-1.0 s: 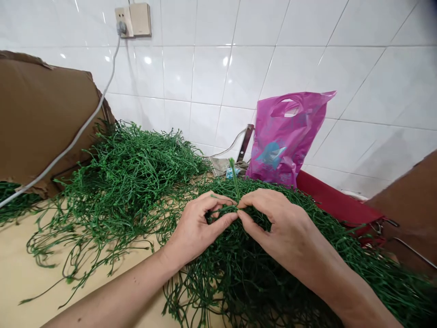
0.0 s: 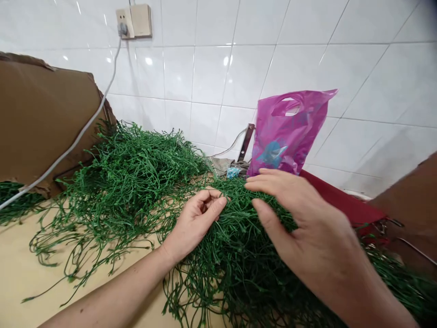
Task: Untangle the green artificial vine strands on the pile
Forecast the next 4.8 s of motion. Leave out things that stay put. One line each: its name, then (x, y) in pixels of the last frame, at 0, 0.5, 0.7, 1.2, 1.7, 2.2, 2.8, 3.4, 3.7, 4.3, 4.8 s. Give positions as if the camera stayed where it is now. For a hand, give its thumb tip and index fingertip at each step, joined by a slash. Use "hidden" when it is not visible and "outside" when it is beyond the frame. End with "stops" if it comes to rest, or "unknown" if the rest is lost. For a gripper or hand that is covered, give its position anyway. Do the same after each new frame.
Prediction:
green artificial vine sprig: (221, 206) (236, 204) (235, 202) (224, 212) (238, 205) (222, 218) (219, 205) (223, 217) (234, 209) (226, 218) (236, 208)
left hand: (227, 198)/(223, 205) (233, 207)/(229, 216) (234, 207)/(227, 218) (223, 195)/(223, 217) (233, 206)/(231, 214) (231, 198)/(235, 209) (228, 196)/(223, 220) (235, 201)/(235, 207) (235, 208)/(236, 211) (233, 204)/(230, 209) (234, 207)/(235, 206)
right hand: (259, 199)/(247, 188) (244, 205)/(240, 210) (249, 199)/(244, 207) (277, 185)/(268, 179) (241, 204)/(238, 210) (244, 196)/(237, 188) (256, 191)/(245, 193) (264, 192)/(257, 177) (235, 209)/(230, 191) (252, 194)/(250, 190) (240, 209)/(237, 218)

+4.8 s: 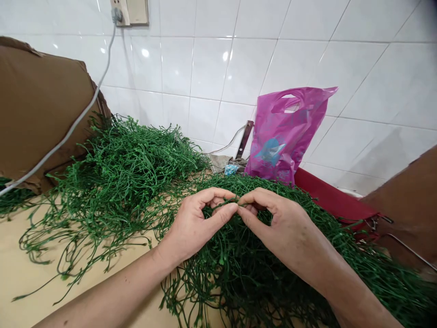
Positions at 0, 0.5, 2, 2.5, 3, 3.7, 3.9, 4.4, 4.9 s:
green artificial vine sprig: (235, 204) (197, 194) (193, 202) (200, 200) (229, 198) (233, 207) (236, 202) (235, 203) (237, 208)
left hand: (233, 203)/(234, 203) (200, 171)/(196, 182) (199, 166)/(198, 175) (198, 173)/(206, 174) (229, 198)/(235, 194) (231, 205)/(234, 202) (229, 200)/(230, 199) (230, 202)/(231, 203) (234, 211)/(234, 208)
right hand: (239, 206)/(236, 214) (233, 235)/(231, 253) (297, 175)/(297, 160) (241, 199)/(234, 197) (241, 196)/(237, 192) (248, 197)/(244, 191) (249, 193)/(253, 189) (239, 198)/(238, 199) (244, 205)/(236, 207)

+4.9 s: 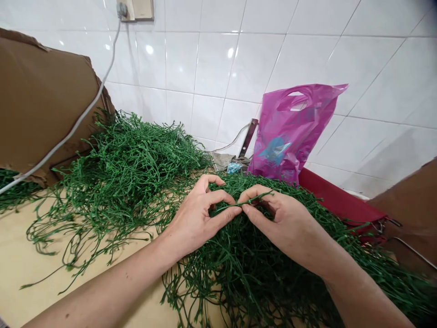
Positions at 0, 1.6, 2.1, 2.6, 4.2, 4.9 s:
green artificial vine sprig: (240, 206) (235, 202) (238, 208) (225, 197) (205, 177) (230, 194)
left hand: (237, 209)/(237, 206) (231, 202)/(232, 210) (235, 204)/(231, 215) (230, 196)/(230, 197) (210, 172)/(209, 171) (235, 199)/(231, 199)
right hand: (247, 203)/(239, 205) (243, 199)/(240, 200) (248, 200)/(249, 209) unknown

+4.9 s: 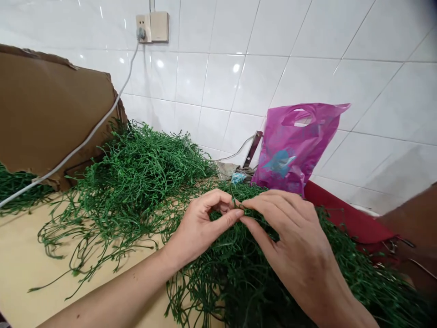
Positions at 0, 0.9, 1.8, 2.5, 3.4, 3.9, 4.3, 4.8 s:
green artificial vine sprig: (238, 206) (239, 213) (252, 225) (243, 212) (245, 215) (234, 224) (218, 203) (235, 212)
left hand: (243, 211)/(239, 211) (247, 213)/(236, 215) (249, 217)/(247, 223) (245, 213)/(240, 215) (247, 209)/(245, 214) (233, 199)/(232, 205) (224, 186)/(218, 192) (240, 201)/(231, 207)
right hand: (247, 214)/(243, 205) (250, 214)/(245, 207) (287, 192)/(290, 194) (249, 215)/(240, 216) (245, 210)/(245, 219) (254, 219)/(259, 228) (329, 187)/(320, 183) (244, 215)/(235, 213)

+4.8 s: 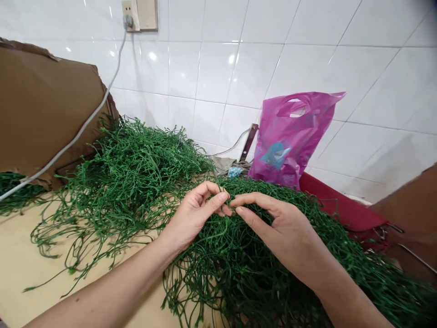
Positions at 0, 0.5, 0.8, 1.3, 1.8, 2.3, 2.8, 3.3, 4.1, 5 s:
green artificial vine sprig: (227, 206) (228, 212) (208, 212) (221, 198) (224, 207) (229, 211) (220, 213) (207, 192) (200, 185) hidden
left hand: (232, 194)/(224, 201) (234, 196)/(228, 204) (219, 182)/(215, 192) (226, 191)/(224, 199) (229, 193)/(223, 200) (233, 198)/(230, 205) (228, 196)/(225, 208) (206, 178)/(204, 183) (190, 172)/(193, 172) unknown
right hand: (236, 208)/(227, 206) (240, 216)/(241, 221) (245, 204)/(256, 207) (236, 206)/(228, 194) (240, 209)/(240, 222) (245, 209)/(242, 217) (236, 213)/(231, 224) (288, 184)/(277, 172) (231, 218)/(220, 209) (254, 220)/(255, 225)

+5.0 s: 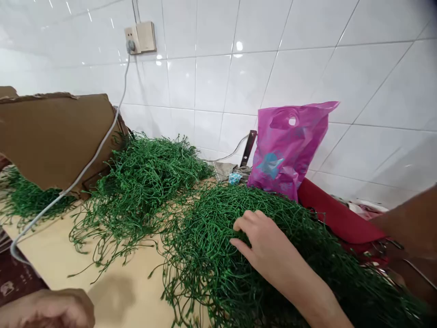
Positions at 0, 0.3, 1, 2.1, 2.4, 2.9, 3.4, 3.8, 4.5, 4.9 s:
green artificial vine sprig: hidden (245, 213) (214, 161) (228, 176) (226, 178) (234, 186) (222, 189) (228, 183) (230, 185) (234, 186)
right hand: (237, 232)/(238, 236) (253, 207)/(253, 217) (234, 179)/(225, 179) (255, 172)/(245, 168) (248, 181)/(239, 179) (261, 189)/(251, 190) (303, 174)/(299, 175) (248, 173)/(241, 172) (259, 175)/(255, 162) (256, 171)/(252, 167)

